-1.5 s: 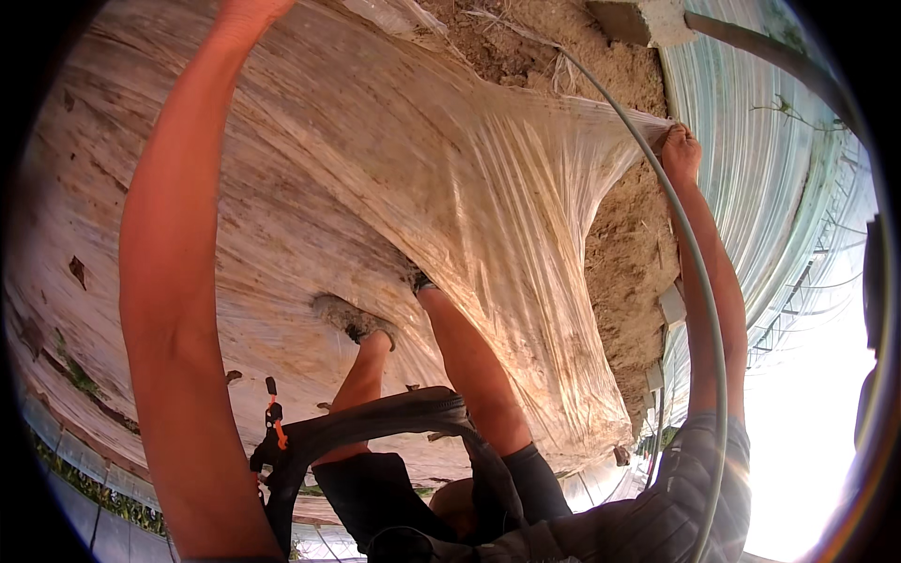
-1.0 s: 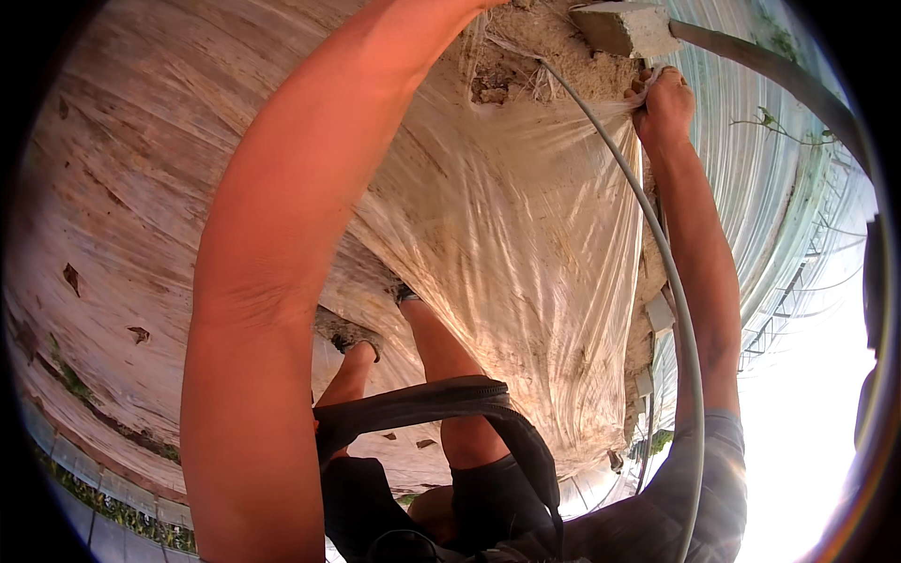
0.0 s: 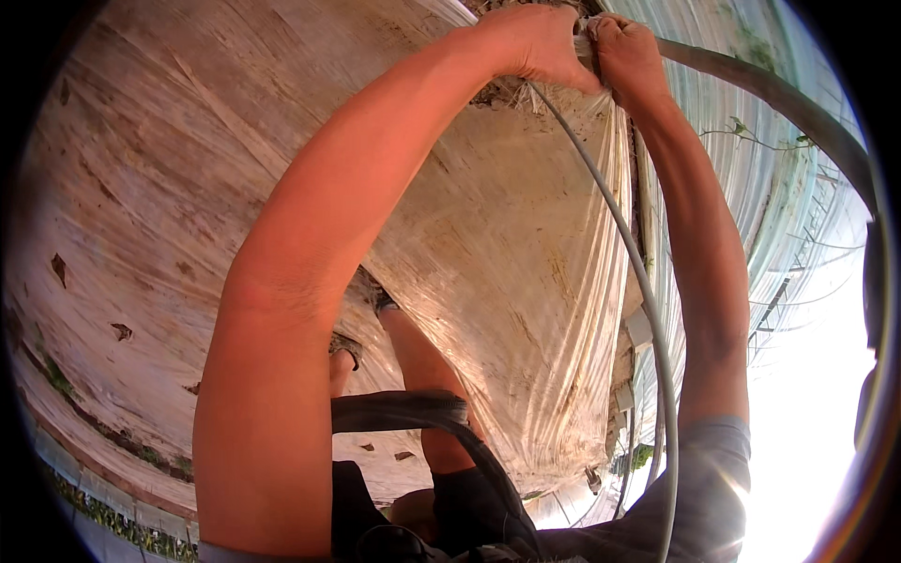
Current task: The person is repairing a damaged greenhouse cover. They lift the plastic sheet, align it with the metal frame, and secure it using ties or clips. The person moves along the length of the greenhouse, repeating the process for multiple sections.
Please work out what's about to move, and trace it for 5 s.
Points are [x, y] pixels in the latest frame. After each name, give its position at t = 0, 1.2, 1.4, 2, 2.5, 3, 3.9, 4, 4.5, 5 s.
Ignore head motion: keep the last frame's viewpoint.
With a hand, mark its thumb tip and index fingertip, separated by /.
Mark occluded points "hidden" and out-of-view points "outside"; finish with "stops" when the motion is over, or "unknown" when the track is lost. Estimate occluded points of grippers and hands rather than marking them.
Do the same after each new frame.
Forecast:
large dirty translucent plastic sheet: [436, 225] [427, 225] [427, 226] [415, 221] [420, 216] [406, 213] [311, 207] [313, 207] [350, 213] [376, 203]
left hand: [596, 71]/[569, 34] [524, 82]/[528, 69] [522, 82]/[529, 68] [531, 79]/[520, 74] [525, 76]/[523, 76] [522, 58]/[508, 52] outside/[387, 4] outside outside [531, 45]/[519, 31]
right hand: [593, 21]/[588, 39] [553, 72]/[549, 86] [547, 77]/[555, 95] [548, 76]/[556, 93] [549, 85]/[548, 92] [562, 89]/[557, 93] [595, 108]/[587, 109] [597, 104]/[587, 108] [611, 93]/[609, 92] [554, 69]/[546, 79]

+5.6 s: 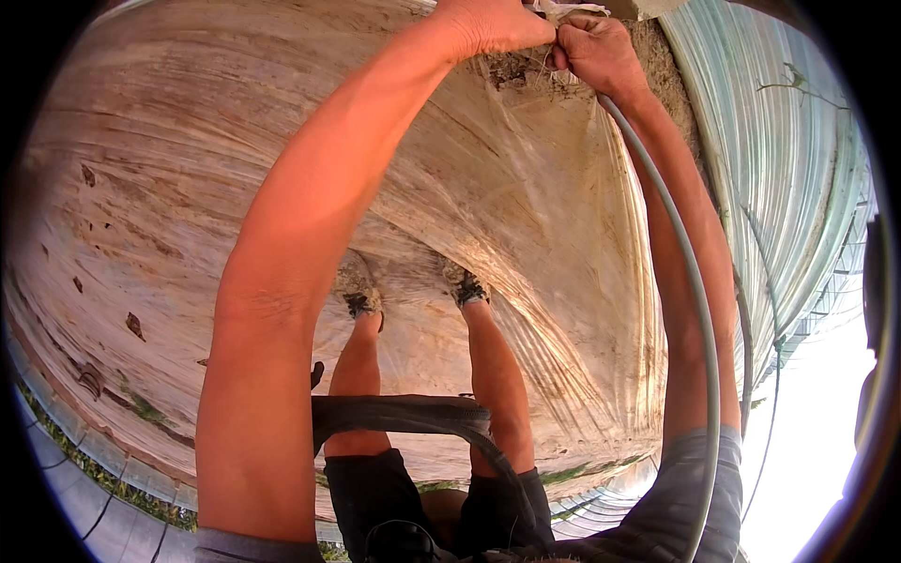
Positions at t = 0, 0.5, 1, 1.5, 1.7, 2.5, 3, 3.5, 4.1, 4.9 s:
large dirty translucent plastic sheet: [415, 211] [420, 213] [412, 211] [400, 206] [401, 206] [399, 211] [402, 213] stops
left hand: [553, 22]/[535, 25] [546, 24]/[529, 27] [542, 24]/[517, 31] [523, 31]/[499, 31] [524, 29]/[511, 25] [530, 22]/[517, 21] [546, 16]/[537, 8] [535, 36]/[520, 27] [525, 61]/[515, 47] [523, 43]/[522, 37]
right hand: [554, 30]/[550, 45] [561, 29]/[552, 35] [561, 24]/[560, 27] [568, 31]/[562, 37] [541, 31]/[515, 10] [548, 39]/[561, 51] [546, 33]/[563, 52] [536, 29]/[567, 52] [536, 40]/[545, 36] [546, 32]/[563, 45]

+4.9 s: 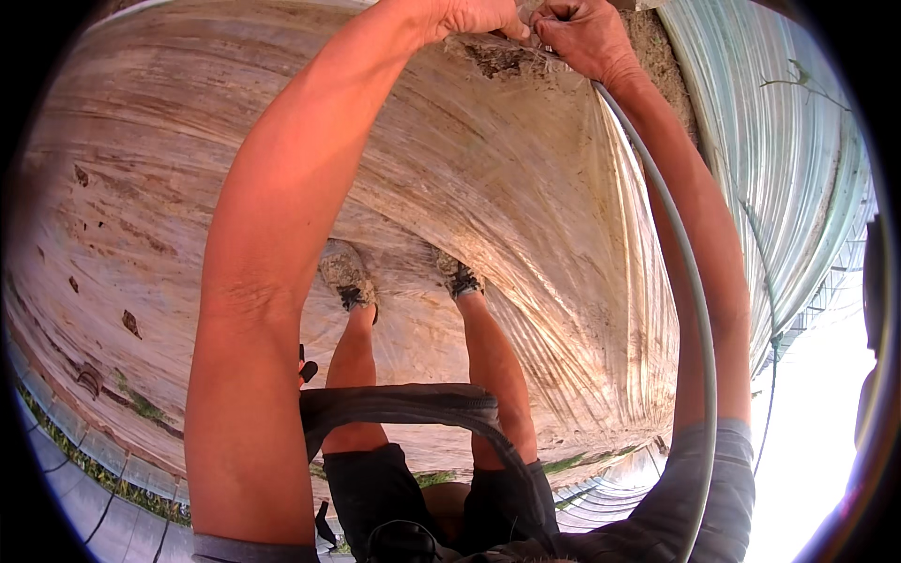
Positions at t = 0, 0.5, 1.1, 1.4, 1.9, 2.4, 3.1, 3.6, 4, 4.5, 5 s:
large dirty translucent plastic sheet: [394, 211] [384, 210] [386, 213] [384, 212] [415, 211] [427, 207] [418, 214] [448, 209] [467, 211] [311, 224] [311, 224]
left hand: [518, 34]/[517, 28] [509, 31]/[511, 25] [508, 45]/[511, 36] [516, 35]/[519, 24] [525, 13]/[516, 7] [519, 9]/[519, 6] [504, 19]/[500, 19] [520, 3]/[521, 3] [514, 1]/[513, 2] [415, 131]/[416, 112] [291, 330]/[285, 313]
right hand: [542, 24]/[559, 36] [529, 35]/[541, 35] [532, 47]/[544, 40] [534, 45]/[542, 43] [544, 30]/[543, 38] [528, 28]/[525, 32] [539, 23]/[549, 24] [538, 8]/[550, 11] [565, 62]/[559, 43] [536, 46]/[561, 31] [406, 230]/[405, 214]

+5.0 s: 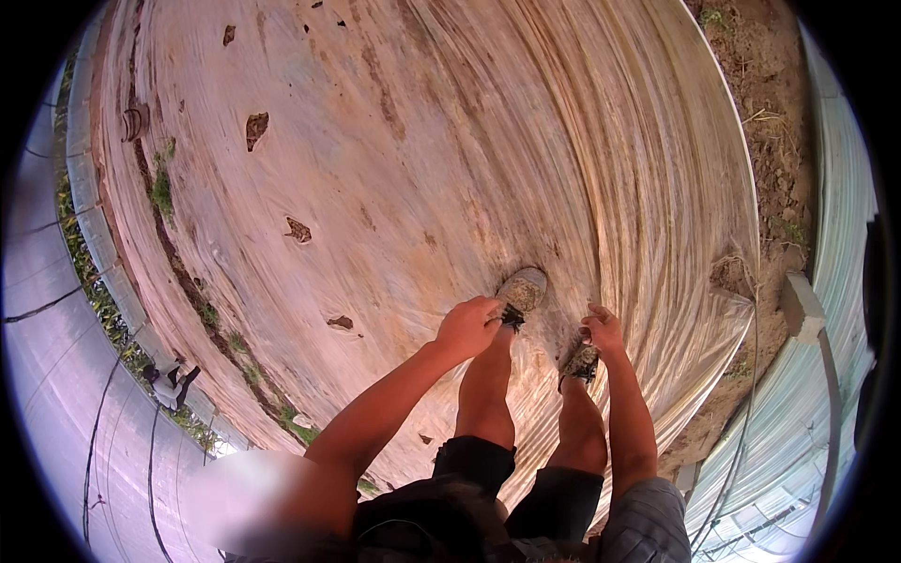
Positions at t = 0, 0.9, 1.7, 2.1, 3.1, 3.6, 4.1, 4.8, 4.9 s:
left hand: [498, 323]/[500, 305] [344, 180]/[347, 182] outside outside unknown
right hand: [594, 317]/[595, 304] [661, 169]/[652, 165] outside unknown

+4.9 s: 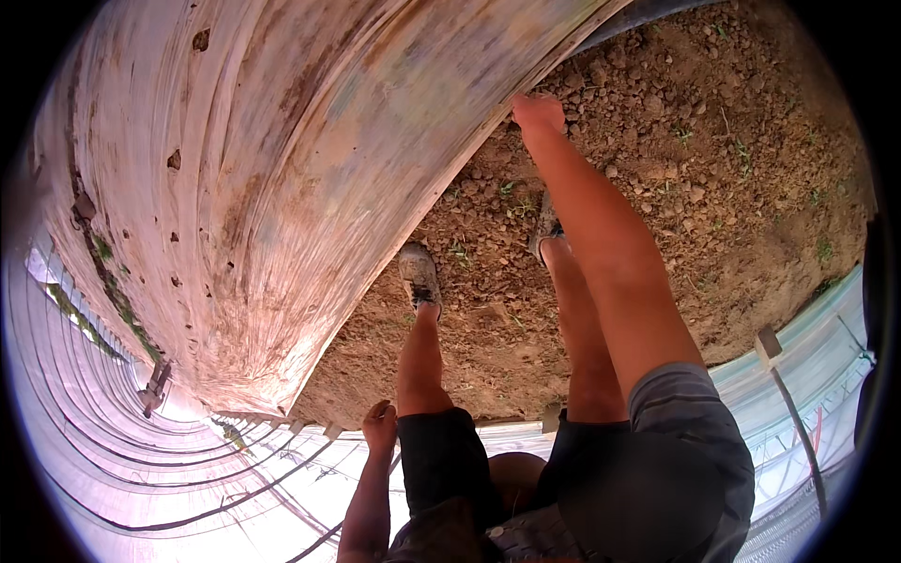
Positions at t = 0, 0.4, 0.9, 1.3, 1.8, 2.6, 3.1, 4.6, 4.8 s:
large dirty translucent plastic sheet: [268, 162] [279, 176] [294, 217] [280, 207] [330, 85] hidden hidden hidden hidden
left hand: [390, 409]/[389, 402] [409, 348]/[406, 334] [512, 314]/[503, 296] [472, 293]/[465, 284] [559, 346]/[546, 319] [729, 269]/[705, 257] unknown
right hand: [516, 100]/[518, 112] [557, 162]/[550, 148] [590, 233]/[580, 214] [600, 174]/[581, 167] [617, 257]/[603, 237] unknown

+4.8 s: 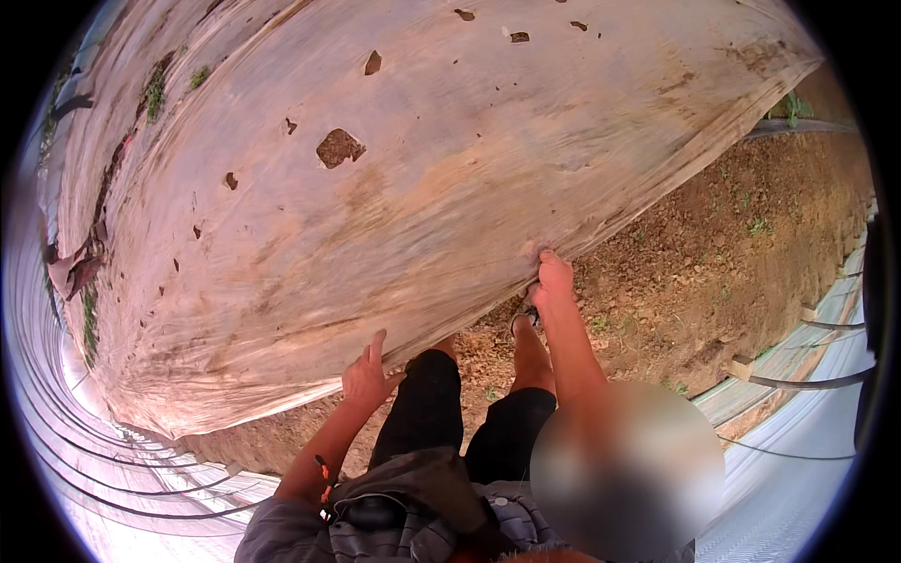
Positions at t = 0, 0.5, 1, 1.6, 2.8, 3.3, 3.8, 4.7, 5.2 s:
large dirty translucent plastic sheet: [387, 190] [409, 163] [406, 158] [413, 174] [410, 233] [426, 232] [464, 218] [452, 240] [452, 218]
left hand: [400, 376]/[385, 339] [455, 343]/[455, 333] [479, 331]/[475, 294] [499, 379]/[504, 370] [525, 417]/[525, 410] [515, 419]/[518, 410] [515, 407]/[509, 396] [503, 405]/[506, 392] [487, 398]/[494, 379]
right hand: [542, 248]/[537, 244] [573, 281]/[560, 277] [612, 248]/[611, 236] [627, 271]/[611, 270] [636, 341]/[632, 347] [625, 352]/[622, 355] [611, 345]/[611, 344] [599, 341]/[597, 341] [594, 338]/[594, 339]

